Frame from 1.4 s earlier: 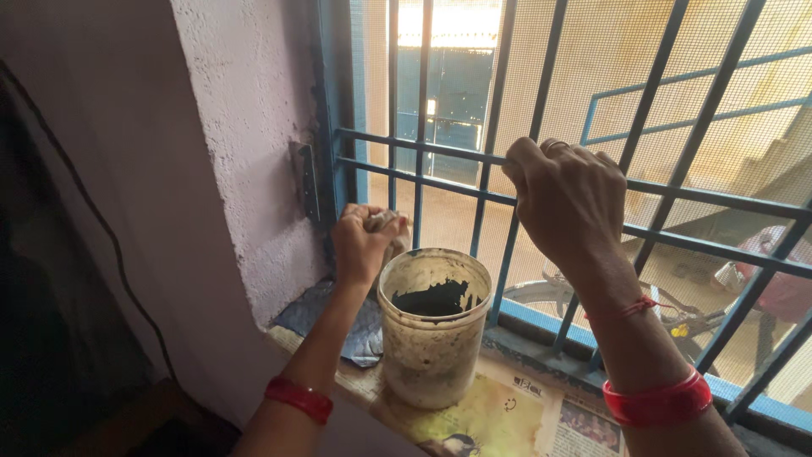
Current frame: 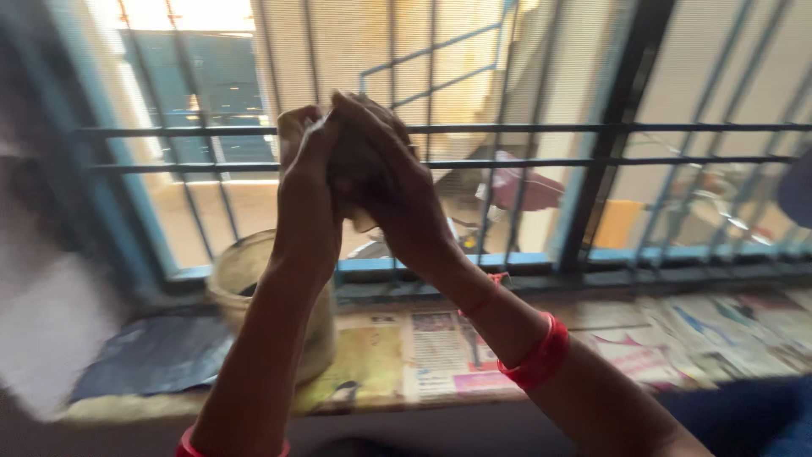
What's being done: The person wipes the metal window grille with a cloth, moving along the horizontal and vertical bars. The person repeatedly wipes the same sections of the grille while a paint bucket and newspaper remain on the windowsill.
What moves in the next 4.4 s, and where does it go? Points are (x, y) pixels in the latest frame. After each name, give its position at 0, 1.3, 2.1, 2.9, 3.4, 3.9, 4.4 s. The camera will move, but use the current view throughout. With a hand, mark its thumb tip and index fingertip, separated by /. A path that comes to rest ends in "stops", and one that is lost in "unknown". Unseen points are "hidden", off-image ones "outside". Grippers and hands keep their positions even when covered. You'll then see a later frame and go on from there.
crumpled beige cloth: (360, 163) (521, 159) (543, 167) (628, 152) (674, 166) (659, 168) (576, 161)
left hand: (330, 118)/(330, 116) (458, 243)/(456, 152) stops
right hand: (340, 188)/(345, 107) (535, 174)/(530, 157) (547, 171)/(532, 159) (608, 173)/(622, 151) (656, 160)/(672, 145) (656, 162)/(660, 145) (565, 193)/(558, 183)

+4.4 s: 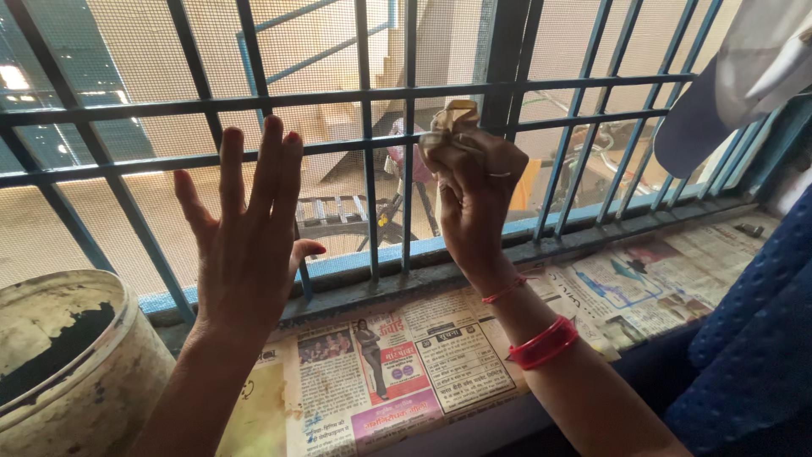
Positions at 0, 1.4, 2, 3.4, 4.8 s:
crumpled beige cloth: (450, 133) (422, 231) (385, 186) (385, 251) (416, 174)
left hand: (326, 251)/(292, 142) (322, 252)/(289, 138) (303, 275)/(287, 146) (313, 280)/(282, 157) (318, 282)/(283, 158)
right hand: (444, 173)/(433, 163) (421, 216)/(418, 215) (364, 227)/(363, 207) (363, 275)/(368, 280) (401, 192)/(394, 181)

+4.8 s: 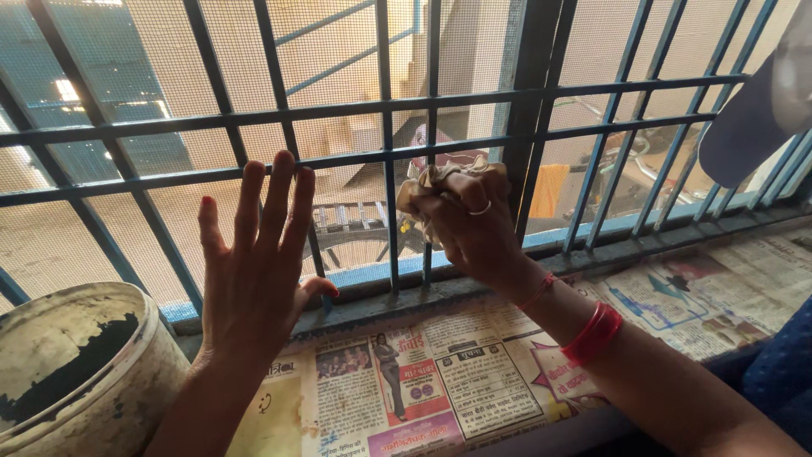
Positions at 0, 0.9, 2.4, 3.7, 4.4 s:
crumpled beige cloth: (438, 190) (433, 230) (436, 217) stops
right hand: (422, 209)/(415, 198) (421, 250)/(429, 256) (420, 240)/(413, 233) (421, 242)/(416, 236) (417, 241)/(422, 241)

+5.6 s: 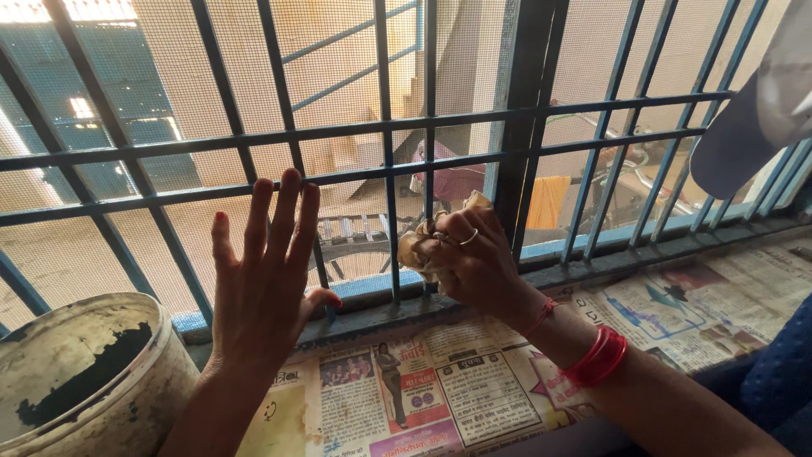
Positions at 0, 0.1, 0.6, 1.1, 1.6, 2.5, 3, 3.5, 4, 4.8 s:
crumpled beige cloth: (435, 234) (436, 234) (437, 234) (437, 233) (436, 225) (424, 201) (426, 277) (429, 240) (413, 221) (384, 276)
right hand: (426, 252)/(423, 251) (425, 253)/(422, 249) (425, 253)/(422, 251) (430, 253)/(422, 249) (420, 242)/(414, 232) (429, 202)/(417, 177) (405, 295)/(413, 296) (426, 257)/(427, 239) (410, 234)/(409, 215) (372, 304)/(378, 295)

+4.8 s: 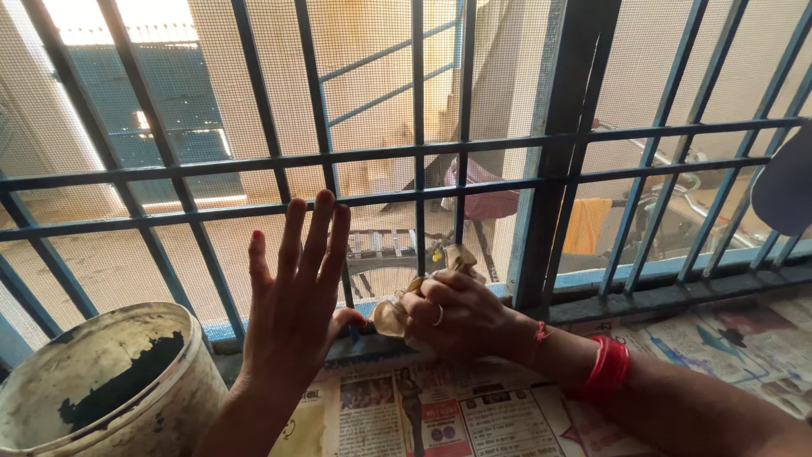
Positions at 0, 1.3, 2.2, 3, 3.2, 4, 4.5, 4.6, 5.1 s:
crumpled beige cloth: (414, 298) (411, 308) (397, 321) (348, 265) (336, 258) (307, 238) (358, 284) (362, 301) (349, 284)
left hand: (364, 326)/(344, 209) (362, 324)/(343, 208) (368, 331)/(342, 215) (337, 277)/(323, 229) (334, 262)/(325, 232) (329, 255)/(321, 219) (368, 283)/(362, 268) (373, 299)/(363, 286) (361, 282)/(360, 273)
right hand: (400, 326)/(407, 317) (413, 345)/(421, 332) (398, 345)/(396, 329) (364, 270)/(354, 221) (352, 269)/(352, 239) (407, 180)/(386, 138) (395, 186)/(386, 142) stops

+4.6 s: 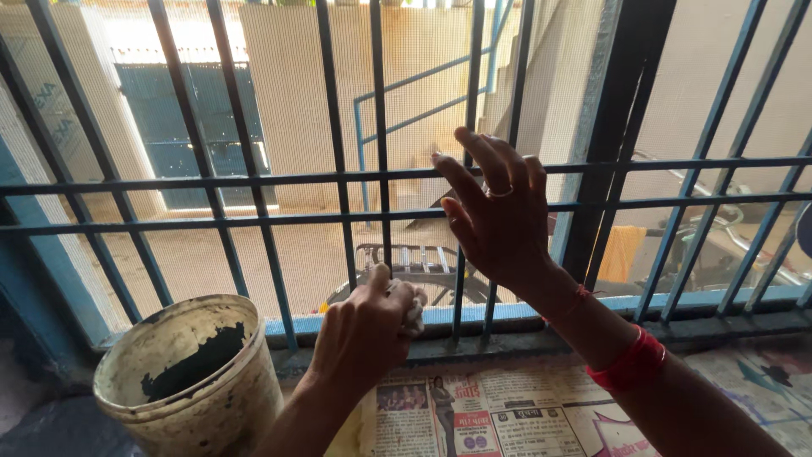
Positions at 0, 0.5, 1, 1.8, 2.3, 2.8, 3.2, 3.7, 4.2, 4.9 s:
crumpled beige cloth: (405, 307) (395, 290) (398, 277) (398, 268) (405, 322) (361, 254) (364, 270) (364, 271) (366, 278) (366, 278)
left hand: (416, 307)/(405, 294) (406, 289)/(405, 281) (410, 280)/(397, 278) (404, 269)/(396, 258) (415, 311)/(401, 316) (365, 260)/(361, 235) (370, 276)/(368, 258) (370, 269)/(357, 247) (371, 278)/(360, 259) (371, 275)/(359, 259)
right hand: (444, 201)/(441, 161) (443, 204)/(438, 163) (442, 203)/(440, 160) (443, 208)/(441, 165) (443, 206)/(442, 166) (445, 209)/(444, 169) (445, 207)/(443, 168) (445, 205)/(445, 177) (449, 203)/(446, 173) (444, 202)/(445, 168)

